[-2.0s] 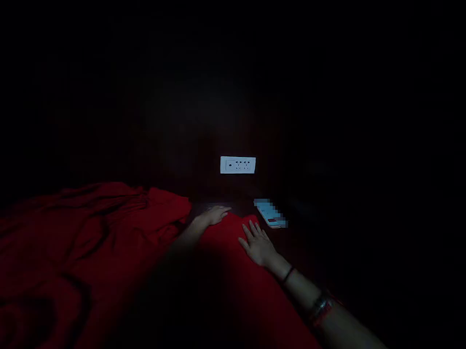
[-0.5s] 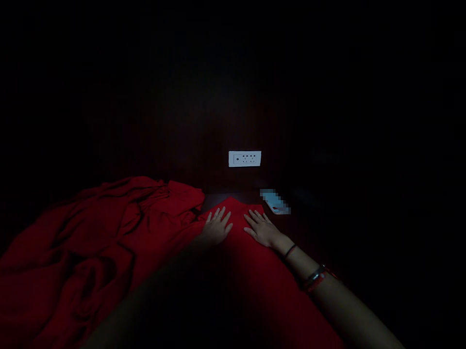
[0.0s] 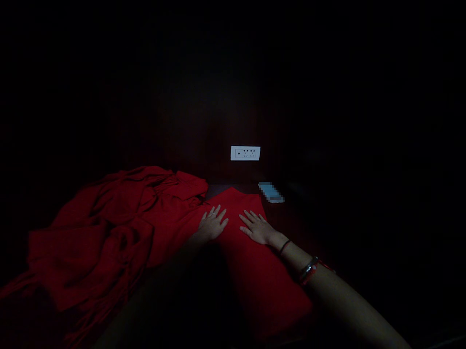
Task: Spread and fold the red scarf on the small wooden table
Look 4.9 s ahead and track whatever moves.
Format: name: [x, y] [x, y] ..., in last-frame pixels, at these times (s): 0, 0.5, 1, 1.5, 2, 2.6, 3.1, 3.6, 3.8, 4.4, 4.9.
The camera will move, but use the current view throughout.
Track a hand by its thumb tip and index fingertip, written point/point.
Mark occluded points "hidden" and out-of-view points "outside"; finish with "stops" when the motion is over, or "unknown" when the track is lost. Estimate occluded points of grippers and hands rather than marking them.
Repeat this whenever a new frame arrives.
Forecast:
red scarf: [234, 247] [229, 239] [228, 232] [232, 235] [233, 235] [235, 242] [227, 230] [228, 228] [228, 230] [234, 238] [236, 247]
left hand: [227, 221]/[225, 211] [215, 213]/[211, 205] [215, 214]/[214, 204] [215, 214]/[214, 202] [215, 215]/[216, 205] [220, 214]/[218, 205] [214, 209]/[206, 203] [217, 210]/[211, 200] [218, 212]/[212, 201] [218, 215]/[213, 205] [227, 221]/[228, 211]
right hand: [240, 229]/[240, 217] [231, 193]/[228, 193] [225, 192]/[224, 193] [221, 192]/[220, 186] [223, 204]/[223, 199] [232, 214]/[233, 207] [226, 195]/[221, 193] [226, 185]/[225, 185] [222, 192]/[221, 192] [229, 214]/[230, 205] [238, 224]/[240, 213]

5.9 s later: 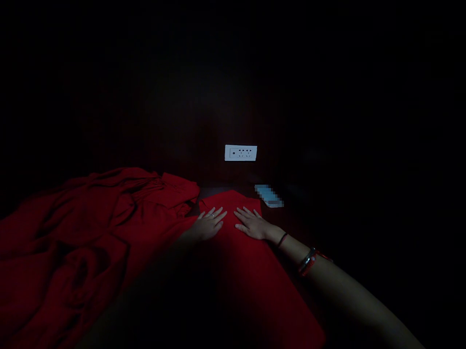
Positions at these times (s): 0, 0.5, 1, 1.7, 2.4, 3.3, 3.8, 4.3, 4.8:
red scarf: [233, 254] [233, 256] [231, 263] [231, 266] [231, 271] [231, 264] [225, 267] [213, 260] [206, 262]
left hand: [221, 222]/[227, 213] [216, 230]/[220, 215] [212, 233]/[219, 221] [220, 251]/[217, 232] [223, 261]/[220, 239] [208, 229]/[208, 212] [166, 231]/[163, 214] [55, 254]/[52, 237] [104, 182]/[109, 190]
right hand: [236, 225]/[234, 211] [239, 233]/[236, 217] [228, 239]/[225, 224] [240, 255]/[239, 230] [236, 267]/[232, 243] [220, 232]/[218, 218] [206, 228]/[204, 219] [156, 228]/[153, 226] [130, 227]/[138, 217]

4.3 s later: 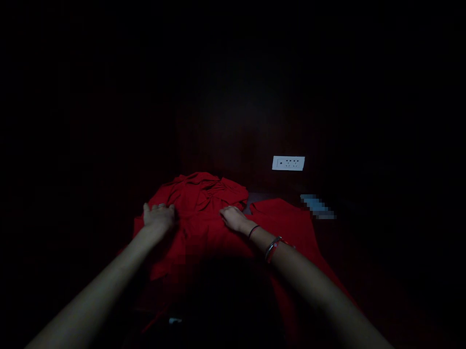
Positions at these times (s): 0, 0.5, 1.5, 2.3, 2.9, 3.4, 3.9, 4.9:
red scarf: [266, 252] [266, 247] [292, 240] [287, 260] [277, 256] [277, 258] stops
left hand: [176, 221]/[173, 211] [208, 180]/[206, 186] [264, 177]/[264, 172] [255, 254]/[253, 233] [231, 214]/[231, 218] [238, 217]/[240, 215] [253, 230]/[252, 214] [253, 232]/[251, 218]
right hand: [223, 218]/[220, 216] [213, 212]/[216, 207] unknown

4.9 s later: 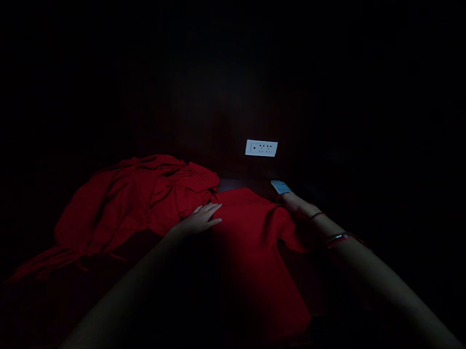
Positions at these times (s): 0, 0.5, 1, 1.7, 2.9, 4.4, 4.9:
red scarf: [250, 244] [249, 247] [249, 248] [249, 250] [250, 255] [251, 242] [250, 245]
left hand: [222, 221]/[221, 206] [225, 240]/[229, 219] unknown
right hand: [278, 203]/[277, 204] [281, 236]/[273, 212] unknown

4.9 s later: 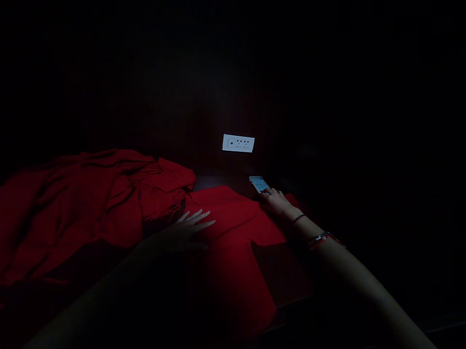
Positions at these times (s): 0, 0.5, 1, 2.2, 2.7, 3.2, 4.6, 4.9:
left hand: [205, 248]/[215, 222] [213, 260]/[224, 233] [213, 261]/[224, 232] [211, 241]/[211, 216] [196, 220]/[196, 204] [198, 225]/[201, 206] [191, 233]/[190, 225] [198, 248]/[200, 233]
right hand: [265, 206]/[259, 197] [263, 239]/[249, 231] [267, 235]/[258, 233] [243, 225]/[241, 210] [256, 203]/[254, 204] [259, 196]/[258, 196] [206, 205]/[199, 204] [190, 202]/[185, 206]

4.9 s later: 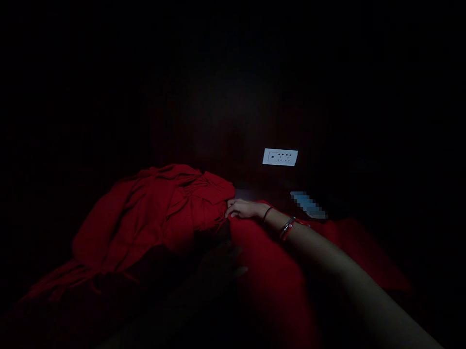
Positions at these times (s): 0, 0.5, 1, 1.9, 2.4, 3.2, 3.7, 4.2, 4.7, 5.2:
red scarf: [269, 260] [269, 260] [277, 275] [276, 273] [270, 254] [269, 255] [274, 263] [273, 274] [269, 268] [269, 270]
left hand: [245, 267]/[244, 251] [248, 279]/[247, 257] [239, 288]/[240, 263] [238, 284]/[248, 263] [236, 272]/[251, 256] [231, 272]/[246, 254] [232, 252]/[240, 235] [242, 262]/[244, 241] [252, 242]/[250, 228] [258, 244]/[256, 228]
right hand: [232, 215]/[227, 218] [231, 213]/[230, 214] [259, 260]/[246, 243] [237, 224]/[231, 221] [233, 212]/[232, 215] [231, 217]/[231, 218] [246, 231]/[239, 219] [281, 257]/[273, 235] [289, 241]/[284, 227] [333, 235]/[331, 227]

